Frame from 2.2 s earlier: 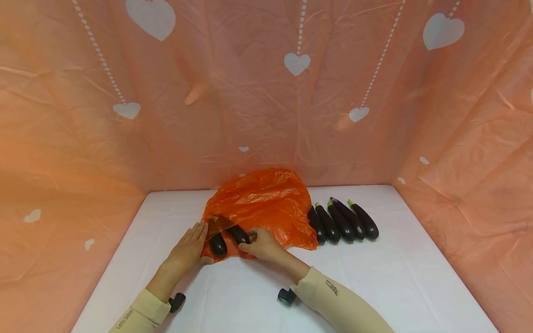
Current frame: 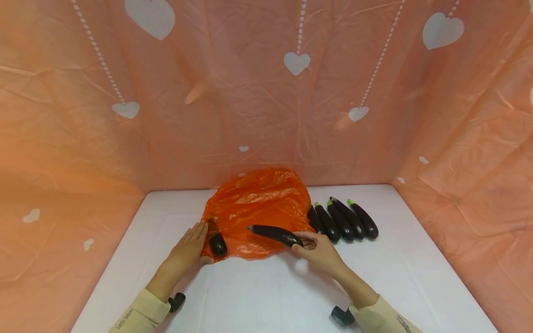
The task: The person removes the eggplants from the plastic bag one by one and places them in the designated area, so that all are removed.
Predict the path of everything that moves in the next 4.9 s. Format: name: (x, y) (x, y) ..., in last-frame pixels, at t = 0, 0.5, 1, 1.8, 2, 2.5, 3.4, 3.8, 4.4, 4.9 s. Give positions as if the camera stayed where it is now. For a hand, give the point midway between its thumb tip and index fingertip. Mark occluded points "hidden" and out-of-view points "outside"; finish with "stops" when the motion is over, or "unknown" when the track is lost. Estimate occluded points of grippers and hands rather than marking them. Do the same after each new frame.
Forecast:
long dark purple eggplant: (277, 234) (293, 229) (310, 220) (340, 206) (347, 202) (361, 201) (370, 204) (371, 205) (369, 210) (371, 211)
right hand: (290, 243) (306, 238) (325, 230) (354, 216) (360, 213) (372, 212) (381, 214) (381, 216) (380, 221) (381, 226)

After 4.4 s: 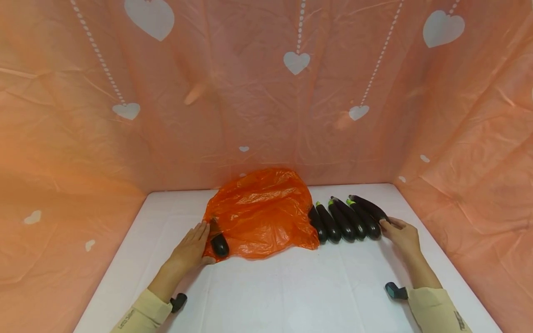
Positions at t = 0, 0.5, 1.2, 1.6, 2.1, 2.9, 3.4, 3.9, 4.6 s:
right hand: (381, 220) (383, 226) (383, 228) (384, 228) (384, 227) (379, 221) (364, 218) (345, 216) (316, 218)

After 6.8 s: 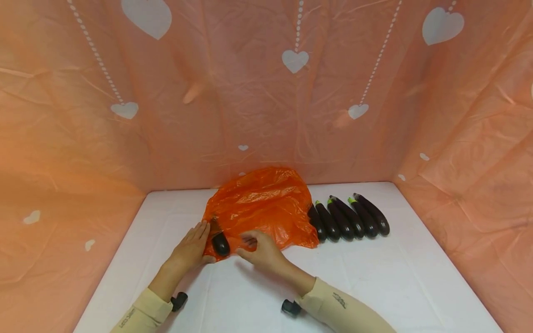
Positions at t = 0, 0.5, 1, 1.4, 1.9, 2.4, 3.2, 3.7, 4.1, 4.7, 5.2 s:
dark eggplant with green stem: (219, 238) (219, 238) (219, 238) (218, 238) (219, 238) (219, 237) (226, 238) (234, 241) (241, 241) (255, 242) (266, 240)
right hand: (234, 245) (226, 248) (222, 248) (221, 246) (219, 248) (220, 249) (230, 248) (238, 247) (246, 247) (261, 247) (275, 246)

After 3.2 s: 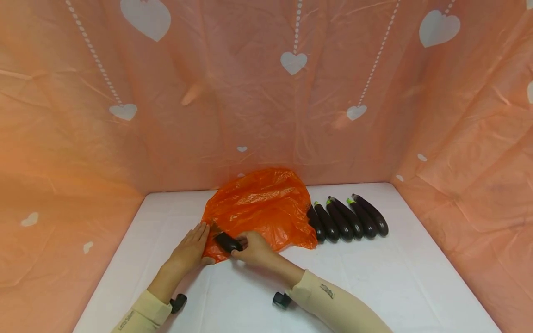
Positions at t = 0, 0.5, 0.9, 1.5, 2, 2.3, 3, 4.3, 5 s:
dark eggplant with green stem: (225, 240) (233, 242) (240, 242) (255, 243) (265, 241) (274, 236) (291, 226) (339, 210) (361, 205)
right hand: (229, 249) (237, 248) (245, 248) (260, 248) (274, 247) (284, 244) (303, 236) (348, 221) (368, 216)

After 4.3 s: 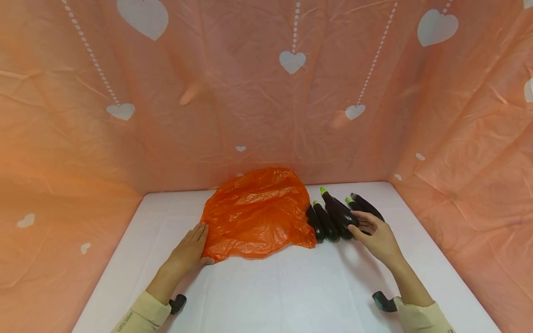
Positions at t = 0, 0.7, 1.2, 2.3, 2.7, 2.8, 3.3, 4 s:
dark eggplant with green stem: (338, 209) (360, 205) (371, 203) (385, 208) (385, 210) (385, 210) (384, 211) hidden
right hand: (347, 220) (367, 215) (377, 214) (391, 216) (391, 219) stops

